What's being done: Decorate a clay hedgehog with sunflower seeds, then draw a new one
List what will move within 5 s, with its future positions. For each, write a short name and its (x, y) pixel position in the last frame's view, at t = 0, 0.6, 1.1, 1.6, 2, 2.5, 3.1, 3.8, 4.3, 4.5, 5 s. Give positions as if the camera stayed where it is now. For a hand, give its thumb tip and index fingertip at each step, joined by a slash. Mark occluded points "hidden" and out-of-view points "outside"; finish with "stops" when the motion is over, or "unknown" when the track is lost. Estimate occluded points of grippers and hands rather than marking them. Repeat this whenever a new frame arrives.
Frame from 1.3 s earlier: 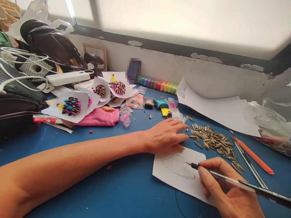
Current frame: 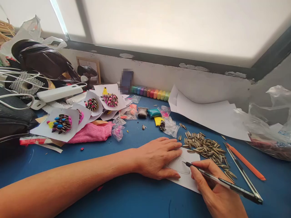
black and clear gel pen: (221, 182) (220, 184) (225, 183) (222, 182) (223, 183) (223, 183) (229, 184) (224, 183) (230, 184) (228, 185) (225, 186)

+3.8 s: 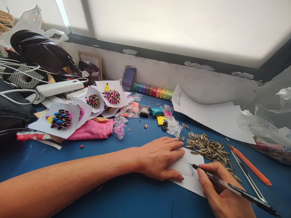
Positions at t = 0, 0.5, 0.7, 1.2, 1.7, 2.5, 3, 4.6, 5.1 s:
black and clear gel pen: (232, 188) (238, 190) (236, 190) (233, 191) (233, 191) (233, 191) (235, 190) hidden (238, 194)
right hand: (200, 167)/(199, 170) (200, 169)/(201, 172) (201, 170)/(201, 174) (200, 170)/(200, 174) (199, 170)/(199, 175) (201, 170)/(201, 177) (200, 169)/(200, 173) unknown

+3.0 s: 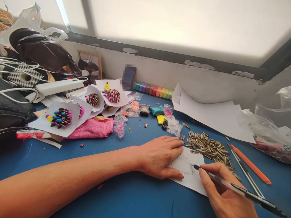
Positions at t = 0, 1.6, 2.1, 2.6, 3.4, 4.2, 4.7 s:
black and clear gel pen: (236, 189) hidden (238, 192) (237, 194) (238, 188) (243, 193) (242, 198)
left hand: (184, 182)/(184, 152) (184, 182)/(184, 152) (184, 180)/(183, 152) (185, 184)/(183, 157) (176, 149)/(184, 146) (165, 143)/(165, 146) (164, 148)/(167, 145)

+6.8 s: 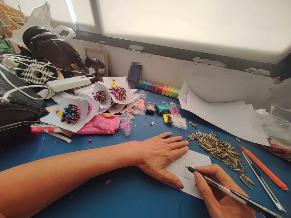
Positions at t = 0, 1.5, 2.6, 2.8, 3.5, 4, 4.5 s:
black and clear gel pen: (230, 193) (232, 194) (234, 195) (232, 194) (234, 196) (235, 196) (238, 198)

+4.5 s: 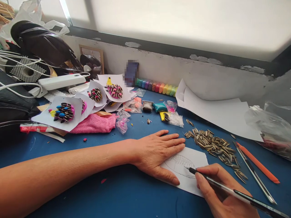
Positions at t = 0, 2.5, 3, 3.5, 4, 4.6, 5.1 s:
black and clear gel pen: (232, 193) (240, 193) (240, 194) (217, 193) (215, 193) (219, 193) (222, 194)
right hand: (197, 172)/(199, 178) (203, 171)/(206, 180) (205, 171)/(207, 182) (187, 175)/(187, 176) (187, 174)/(188, 176) unknown

